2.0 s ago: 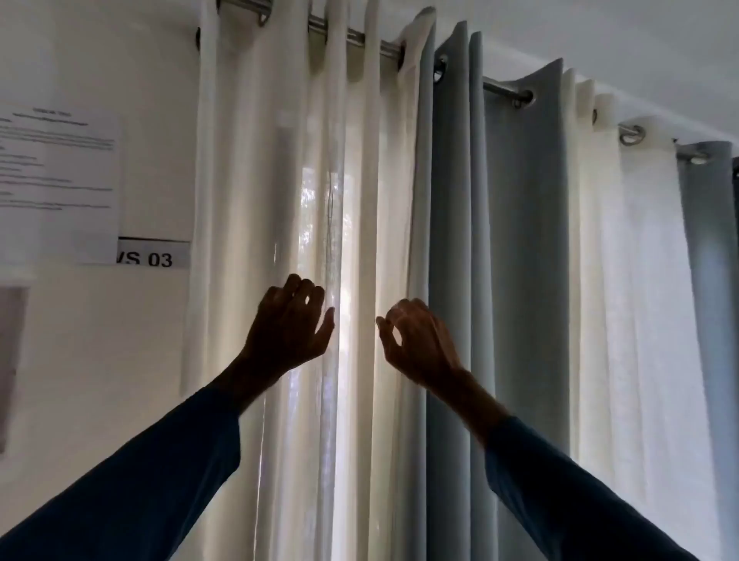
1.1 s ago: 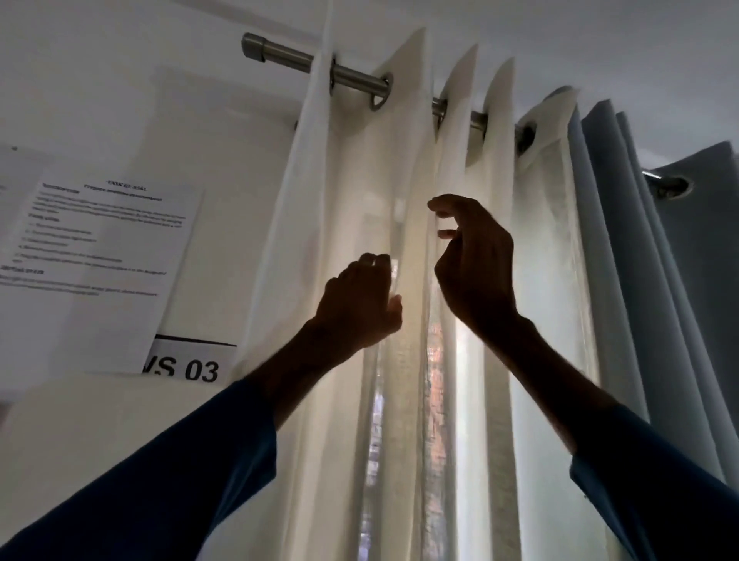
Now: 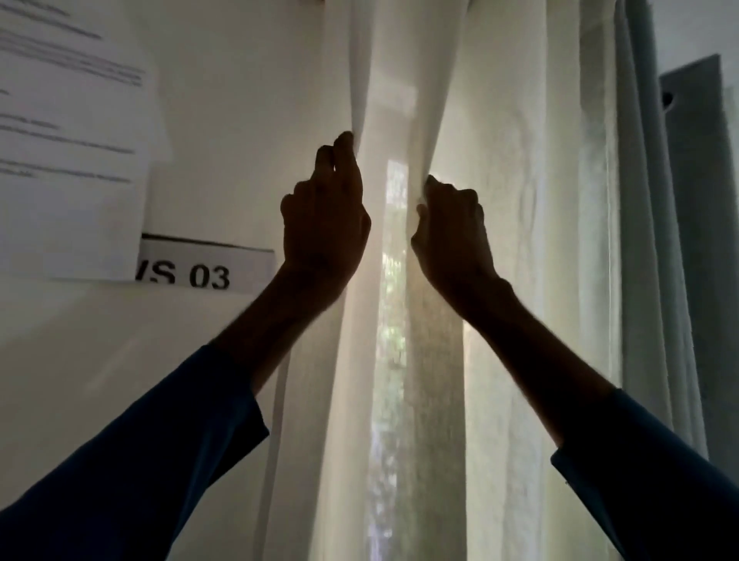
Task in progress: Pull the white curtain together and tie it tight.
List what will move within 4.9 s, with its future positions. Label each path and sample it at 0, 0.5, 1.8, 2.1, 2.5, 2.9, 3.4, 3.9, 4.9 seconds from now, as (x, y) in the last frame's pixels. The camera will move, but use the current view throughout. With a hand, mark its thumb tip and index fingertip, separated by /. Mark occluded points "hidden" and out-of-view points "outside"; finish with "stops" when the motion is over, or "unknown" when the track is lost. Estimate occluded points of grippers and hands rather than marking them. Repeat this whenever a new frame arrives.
white sheer curtain: (445, 301) (440, 452) (467, 231) (471, 250) (465, 265) (471, 280) (469, 282) (469, 267) (476, 319)
left hand: (335, 184)/(335, 143) (353, 388)/(344, 364) (357, 126)/(357, 91) (373, 216)/(374, 199) (376, 288)/(382, 288) (402, 283)/(377, 271) (404, 302)/(409, 256) (370, 273)/(371, 254) (415, 320)/(416, 312)
right hand: (438, 214)/(426, 205) (408, 432)/(409, 453) (390, 176)/(396, 193) (399, 226)/(405, 257) (394, 314)/(386, 303) (384, 345)/(372, 324) (496, 272)/(555, 242) (406, 274)/(390, 242) (426, 381)/(409, 340)

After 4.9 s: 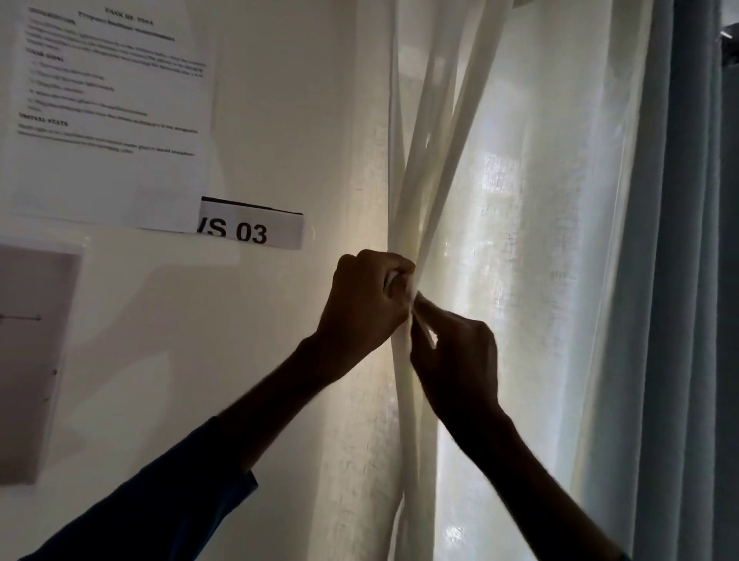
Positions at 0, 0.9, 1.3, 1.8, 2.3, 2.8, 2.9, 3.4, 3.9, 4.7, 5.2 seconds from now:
white sheer curtain: (473, 278) (462, 288) (473, 283) (465, 273) (433, 287) (467, 271) (470, 279) (458, 292) (464, 302) (404, 333) (421, 418)
left hand: (409, 271)/(412, 266) (392, 275)/(398, 289) (407, 267)/(393, 276) (411, 264)/(402, 232) (376, 236)/(360, 216) (424, 269)/(430, 225) (421, 282)/(431, 259) (416, 269)/(402, 254) (405, 285)/(397, 236) (409, 278)/(391, 236) (428, 376)/(400, 334)
right hand: (416, 324)/(402, 288) (395, 325)/(390, 286) (424, 330)/(412, 306) (531, 233)/(534, 219) (384, 204)/(381, 189) (465, 300)/(452, 252) (467, 310)/(454, 259) (394, 345)/(385, 314) (538, 271)/(623, 246) (413, 260)/(409, 265) (435, 426)/(433, 409)

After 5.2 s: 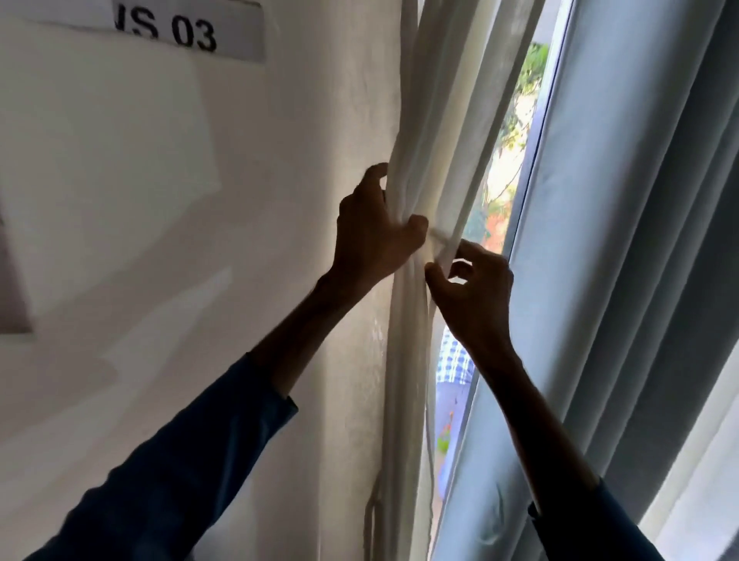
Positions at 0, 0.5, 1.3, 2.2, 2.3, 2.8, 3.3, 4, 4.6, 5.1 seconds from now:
white sheer curtain: (416, 254) (404, 311) (402, 363) (420, 390) (423, 390) (417, 400) (414, 405) (419, 407) stops
white fabric tieback strap: hidden hidden hidden hidden hidden (373, 493) (368, 503) (348, 506) (354, 501) (366, 495)
left hand: (425, 210)/(394, 167) (410, 333)/(411, 341) (402, 376)/(401, 358) (421, 476)/(393, 436) (426, 458)/(397, 432) (377, 481)/(370, 460) (364, 514)/(368, 499) (348, 512)/(350, 501) (360, 499)/(339, 504) (365, 498)/(357, 505)
right hand: (430, 262)/(428, 245) (406, 376)/(404, 353) (401, 400)/(398, 377) (383, 490)/(393, 511) (379, 492)/(392, 508) (389, 470)/(387, 476) (382, 474)/(374, 474) (390, 475)/(385, 465) (389, 467)/(386, 457) (393, 464)/(388, 468)

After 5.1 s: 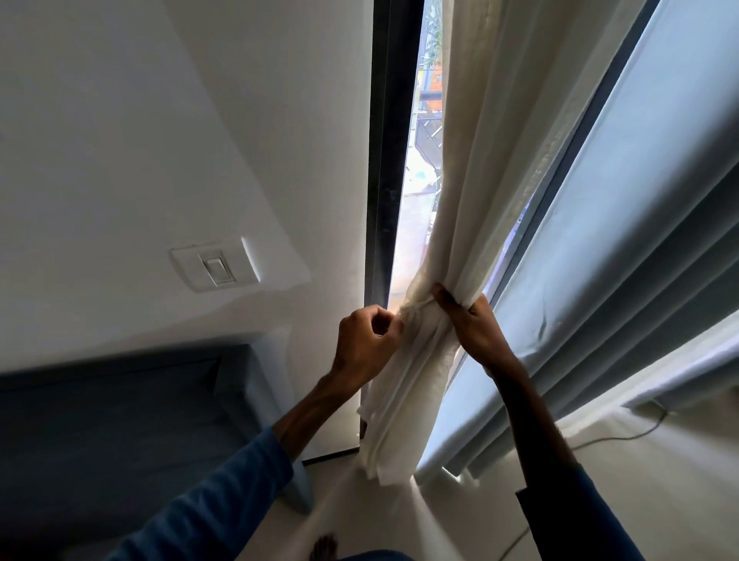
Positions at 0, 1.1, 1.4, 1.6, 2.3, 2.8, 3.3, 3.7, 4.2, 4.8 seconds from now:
white sheer curtain: (471, 231) (469, 236) (468, 236) (469, 236) (458, 239) (468, 245) (446, 231) (436, 225) (447, 228) (453, 243)
white fabric tieback strap: (404, 311) (389, 316) (377, 308) (373, 309) (391, 291) (494, 339) (479, 310) (478, 311) (404, 337) (424, 321)
left hand: (404, 314)/(396, 319) (416, 314)/(409, 308) (405, 307)/(399, 310) (402, 308)/(400, 315) (410, 294)/(403, 293) (422, 336)/(433, 325) (452, 297)/(427, 288) (440, 273)/(424, 271) (452, 274)/(425, 293) (432, 321)/(417, 318)
right hand: (435, 284)/(428, 288) (435, 289)/(434, 295) (434, 289)/(433, 296) (435, 295)/(429, 292) (419, 315)/(412, 310) (434, 316)/(433, 315) (440, 318)/(450, 286) (485, 317)/(475, 308) (383, 360)/(385, 357) (414, 332)/(438, 300)

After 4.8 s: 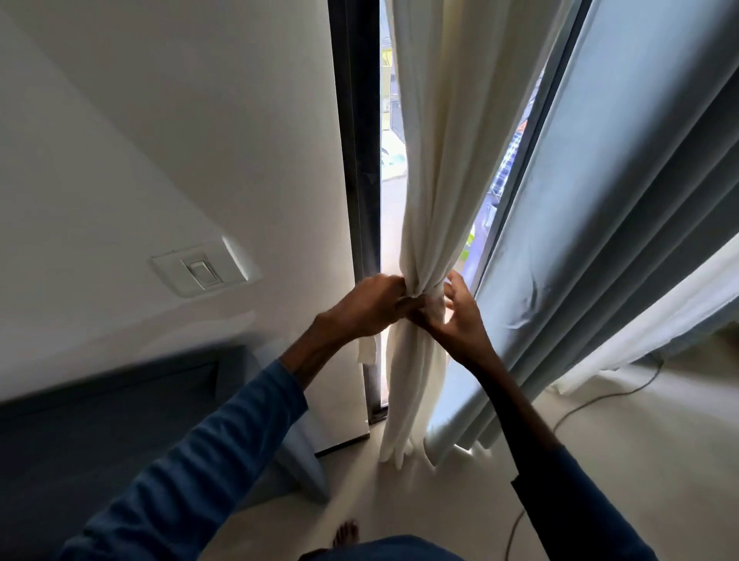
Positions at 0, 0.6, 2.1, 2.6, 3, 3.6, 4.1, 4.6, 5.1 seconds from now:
white sheer curtain: (436, 220) (425, 231) (422, 211) (423, 213) (421, 209) (419, 211) (415, 213) stops
white fabric tieback strap: (416, 301) (408, 317) (431, 307) (417, 312) (408, 280) (410, 280) (407, 279) (408, 282) (400, 283)
left hand: (424, 299)/(409, 299) (398, 297)/(397, 294) (432, 262)/(404, 298) (418, 276)/(414, 286) (408, 279)/(412, 291) (413, 280)/(413, 290) (409, 284)/(412, 298) (409, 284)/(411, 300) (404, 293)/(402, 312)
right hand: (407, 313)/(428, 278) (403, 326)/(398, 329) (425, 333)/(427, 324) (410, 307)/(405, 303) (417, 277)/(407, 263) (436, 280)/(419, 272) (427, 297)/(412, 289) (423, 285)/(412, 276) (423, 291)/(420, 275)

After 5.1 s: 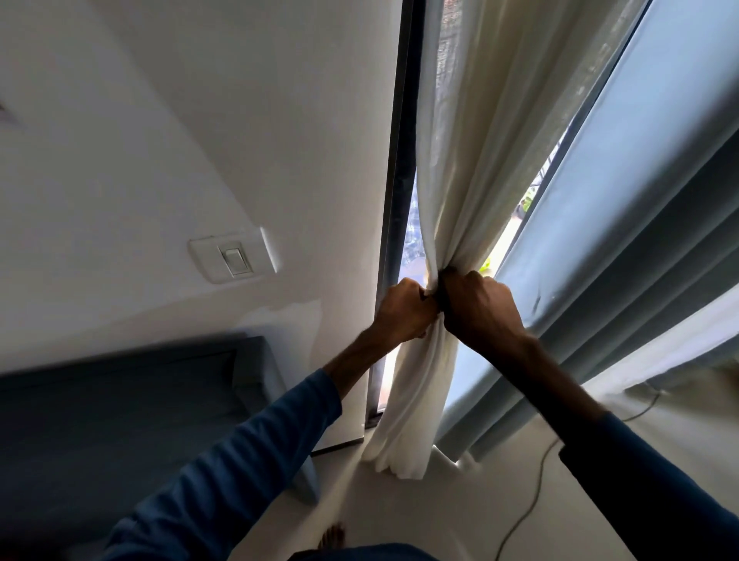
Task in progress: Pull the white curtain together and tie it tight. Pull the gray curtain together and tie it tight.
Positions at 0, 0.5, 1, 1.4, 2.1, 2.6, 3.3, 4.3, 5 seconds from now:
white sheer curtain: (462, 220) (449, 217) (452, 214) (463, 176) hidden hidden hidden hidden hidden
gray curtain: (624, 243) (624, 243) (624, 243) (624, 243) (624, 243) (624, 243) outside outside outside
white fabric tieback strap: (432, 289) (422, 291) (429, 298) (434, 323) hidden hidden hidden hidden hidden
left hand: (431, 300)/(427, 318) (418, 287)/(414, 302) (434, 272)/(407, 308) (472, 259)/(460, 273) unknown
right hand: (453, 299)/(450, 283) (427, 309)/(420, 292) (446, 304)/(438, 288) (499, 266)/(495, 247) outside unknown

